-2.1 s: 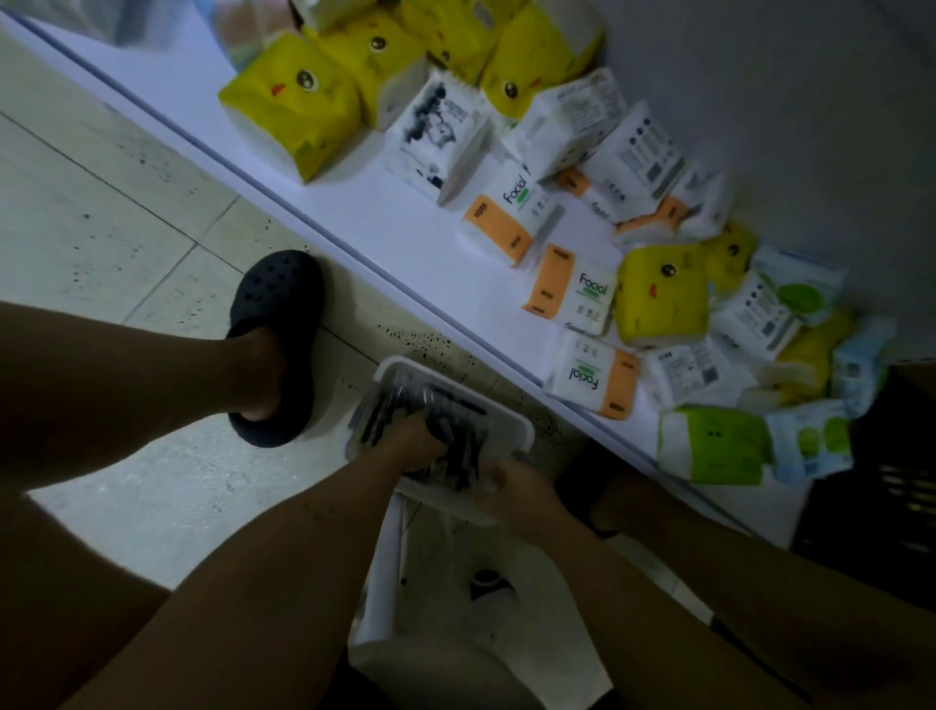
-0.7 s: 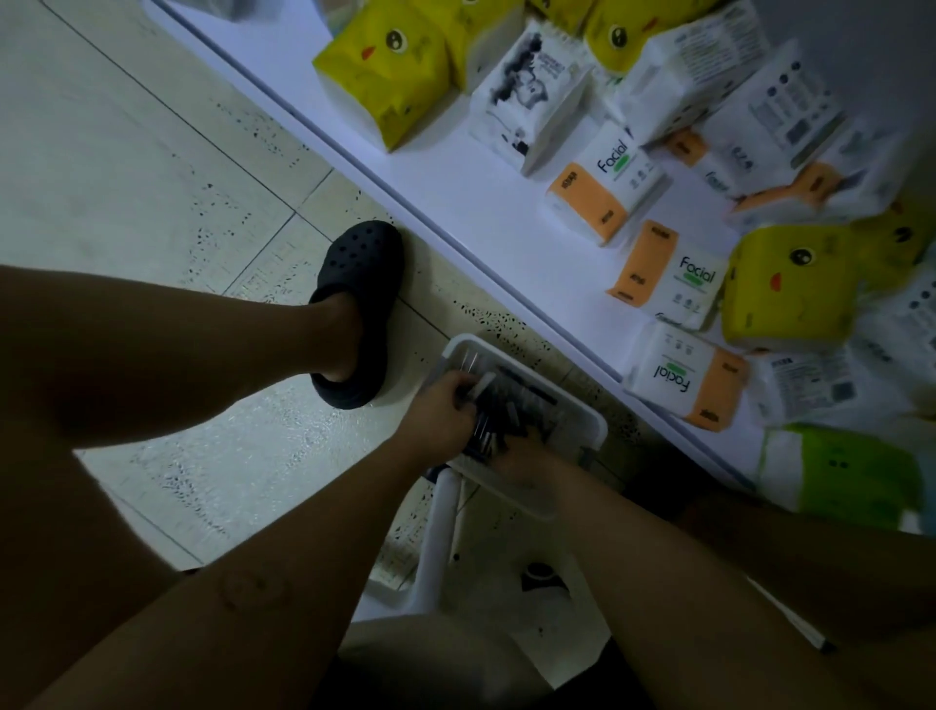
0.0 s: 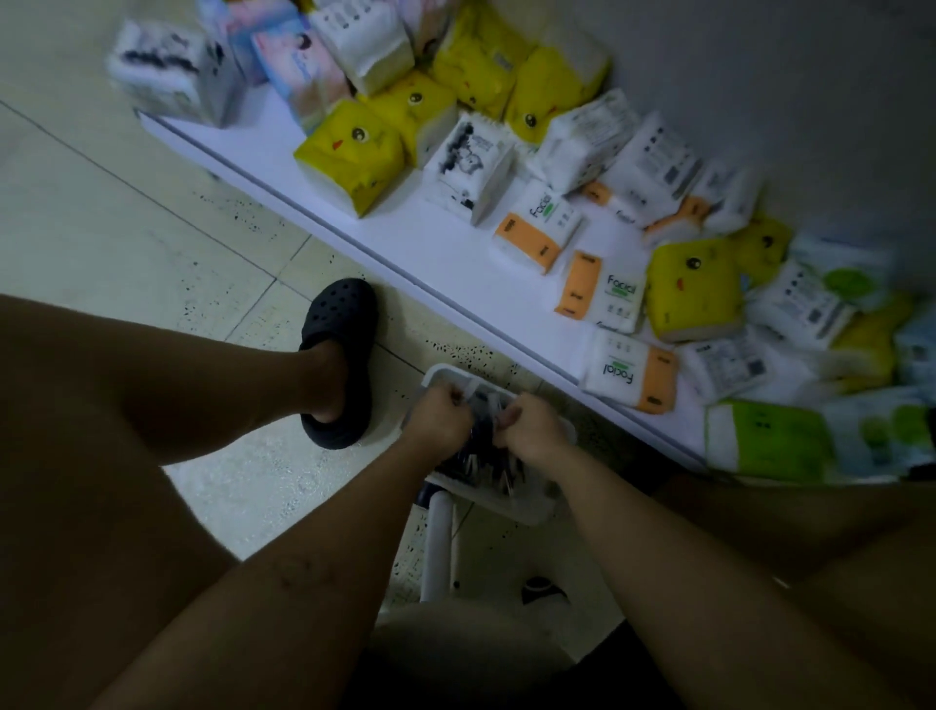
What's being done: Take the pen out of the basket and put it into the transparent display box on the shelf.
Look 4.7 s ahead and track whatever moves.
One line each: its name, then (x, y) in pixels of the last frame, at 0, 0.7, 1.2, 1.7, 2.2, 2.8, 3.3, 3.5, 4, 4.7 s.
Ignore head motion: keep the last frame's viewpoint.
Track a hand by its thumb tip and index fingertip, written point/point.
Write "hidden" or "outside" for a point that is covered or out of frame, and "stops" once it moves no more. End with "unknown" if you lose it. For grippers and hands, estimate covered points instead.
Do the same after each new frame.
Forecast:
black pen with clear cap: (462, 407) (569, 329) hidden hidden hidden hidden hidden hidden hidden hidden
black pen with clear cap: (497, 432) (644, 354) hidden hidden hidden hidden hidden hidden hidden hidden
left hand: (462, 407)/(462, 408) (667, 220)/(719, 151) unknown
right hand: (500, 438)/(500, 425) (690, 309)/(772, 210) unknown

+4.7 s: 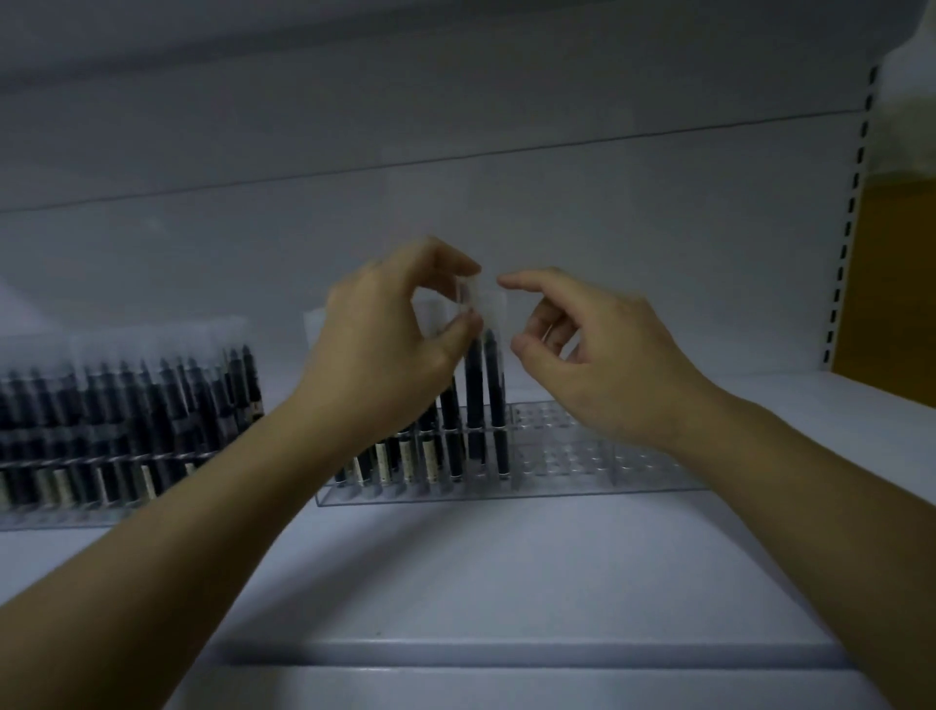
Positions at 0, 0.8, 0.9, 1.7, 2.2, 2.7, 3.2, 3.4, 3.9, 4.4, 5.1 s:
black pen with clear cap: (474, 375) (474, 398) stops
left hand: (487, 309)/(484, 271) (423, 444)/(423, 342) (383, 533)/(393, 415) outside outside outside outside outside outside outside outside
right hand: (512, 333)/(496, 273) (451, 445)/(467, 290) (416, 548)/(429, 372) outside outside outside outside outside outside outside outside

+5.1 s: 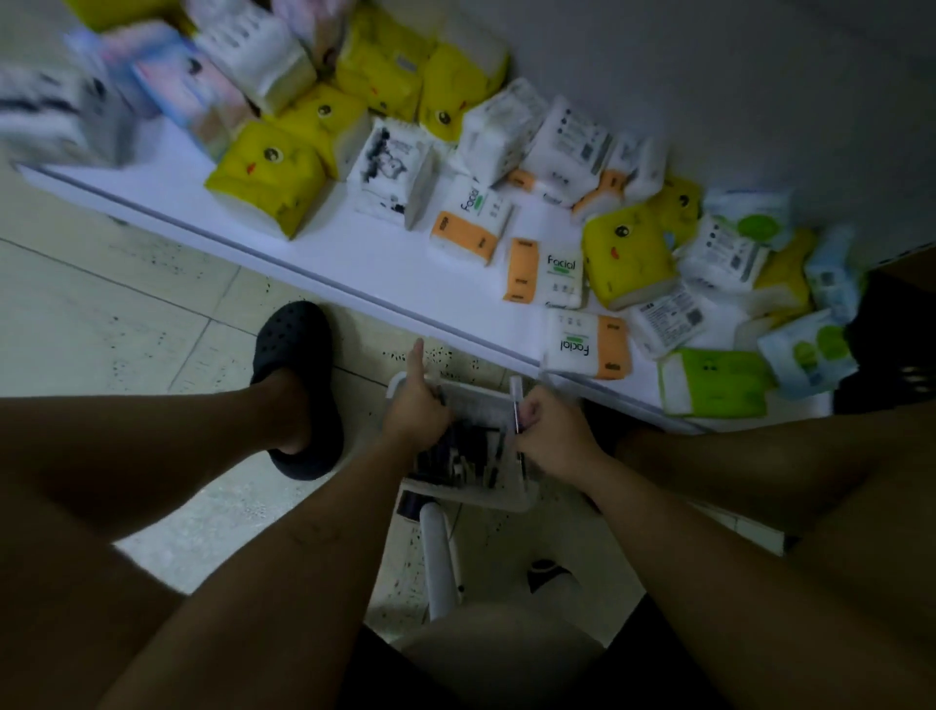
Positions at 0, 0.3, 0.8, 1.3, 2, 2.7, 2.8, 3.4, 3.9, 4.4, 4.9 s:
black pen with clear cap: (440, 410) (482, 375) (709, 229) hidden hidden hidden hidden hidden hidden hidden hidden
black pen with clear cap and cream label: (519, 427) (540, 382) (765, 264) hidden hidden hidden hidden hidden hidden hidden hidden
left hand: (449, 408)/(420, 339) (504, 371)/(496, 307) (822, 140)/outside unknown
right hand: (518, 443)/(522, 425) (537, 394)/(547, 310) (791, 214)/outside unknown

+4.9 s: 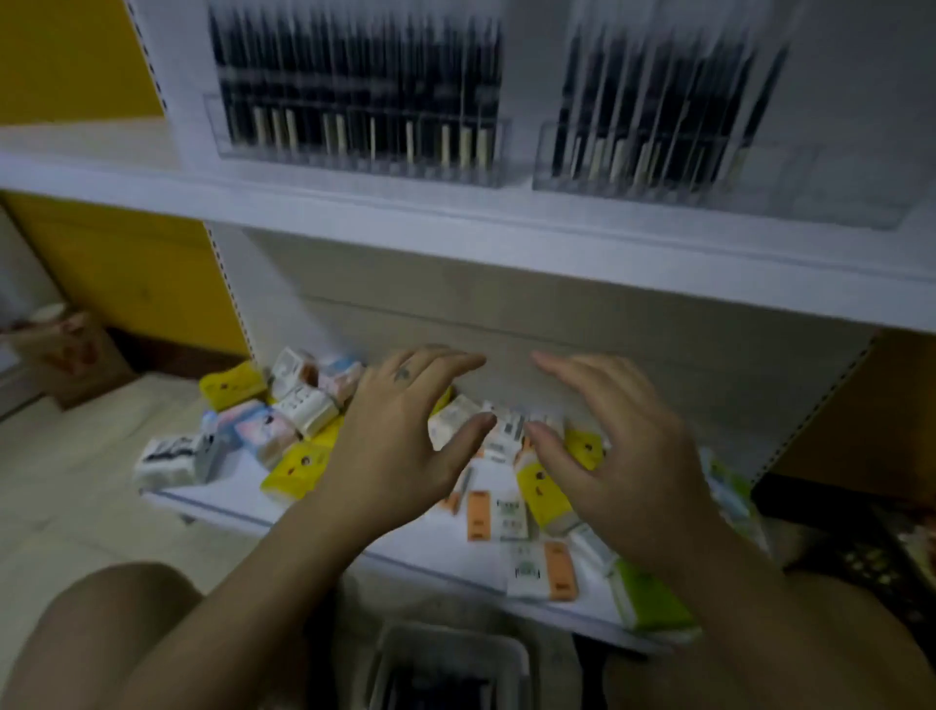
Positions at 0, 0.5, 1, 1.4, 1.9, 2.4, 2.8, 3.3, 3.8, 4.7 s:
black pen with clear cap: hidden hidden hidden hidden hidden (400, 676) (424, 643) (455, 525) (591, 296) outside
black pen with clear cap and cream label: hidden hidden hidden hidden hidden (432, 696) (454, 630) (491, 520) (652, 313) outside
left hand: (491, 410)/(480, 361) (472, 588)/(452, 542) (439, 681)/(429, 671) (412, 696)/(405, 700) (407, 694)/(404, 705) (399, 651)/(400, 663) (410, 607)/(414, 600) (460, 492)/(451, 449) (629, 240)/(646, 170) outside
right hand: (535, 411)/(539, 354) (471, 582)/(479, 532) (463, 683)/(465, 672) outside (436, 709)/outside (416, 689)/(410, 704) (435, 627)/(434, 588) (474, 492)/(471, 450) (651, 264)/(681, 185) outside

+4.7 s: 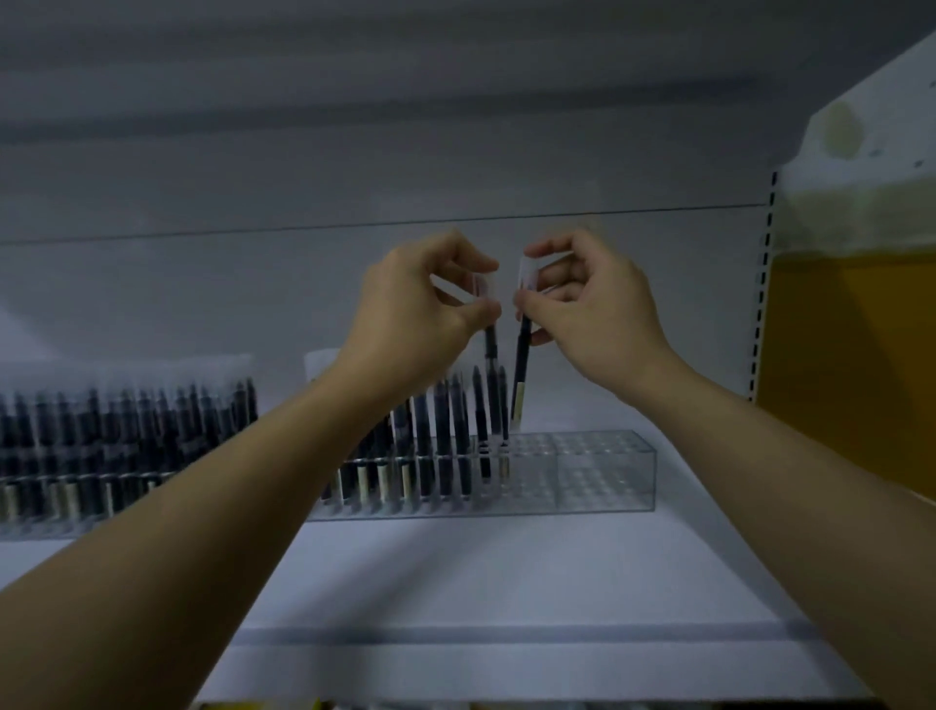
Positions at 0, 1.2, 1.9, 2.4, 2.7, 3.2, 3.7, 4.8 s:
black pen with clear cap: (490, 351) (482, 395) (480, 414) stops
black pen with clear cap and cream label: (522, 347) (504, 416) stops
left hand: (503, 301)/(496, 269) (496, 350)/(492, 322) (481, 399)/(486, 318) (335, 657)/(332, 550) outside outside outside outside
right hand: (518, 290)/(528, 255) (505, 371)/(496, 337) (484, 405)/(492, 312) (393, 691)/(407, 536) outside outside outside outside

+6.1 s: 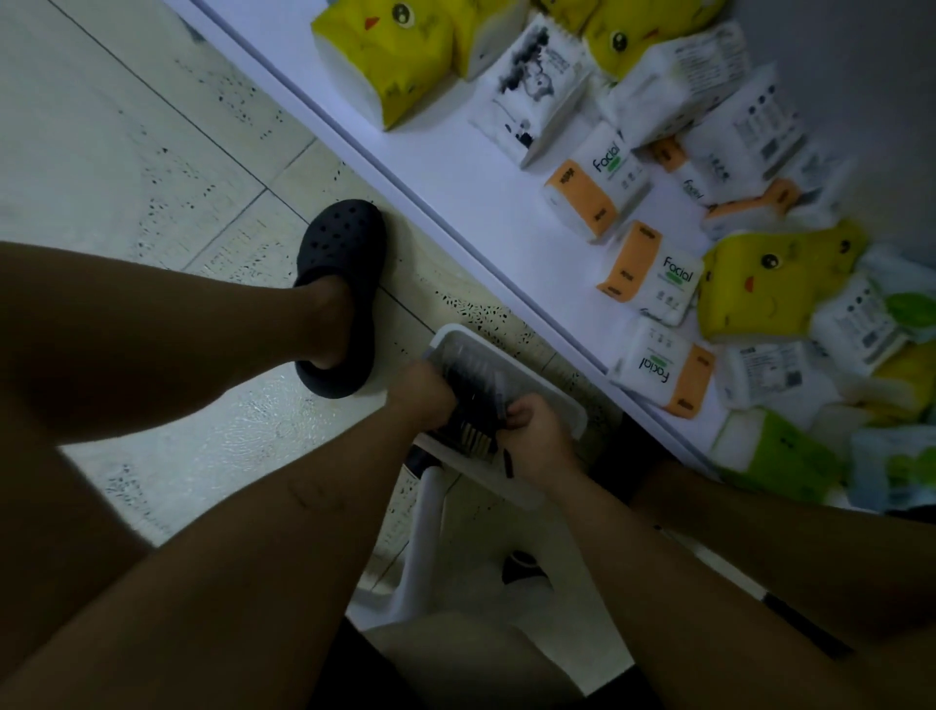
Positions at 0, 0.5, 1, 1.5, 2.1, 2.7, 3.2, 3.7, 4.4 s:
black pen with clear cap and cream label: hidden (487, 356) (810, 278) hidden hidden hidden hidden hidden hidden
black pen with clear cap and cream label: (503, 427) (534, 405) (929, 435) hidden hidden hidden hidden hidden hidden
left hand: (448, 401)/(444, 382) (467, 395)/(494, 395) (843, 278)/(898, 238) unknown
right hand: (503, 433)/(506, 419) (528, 387)/(529, 396) outside unknown

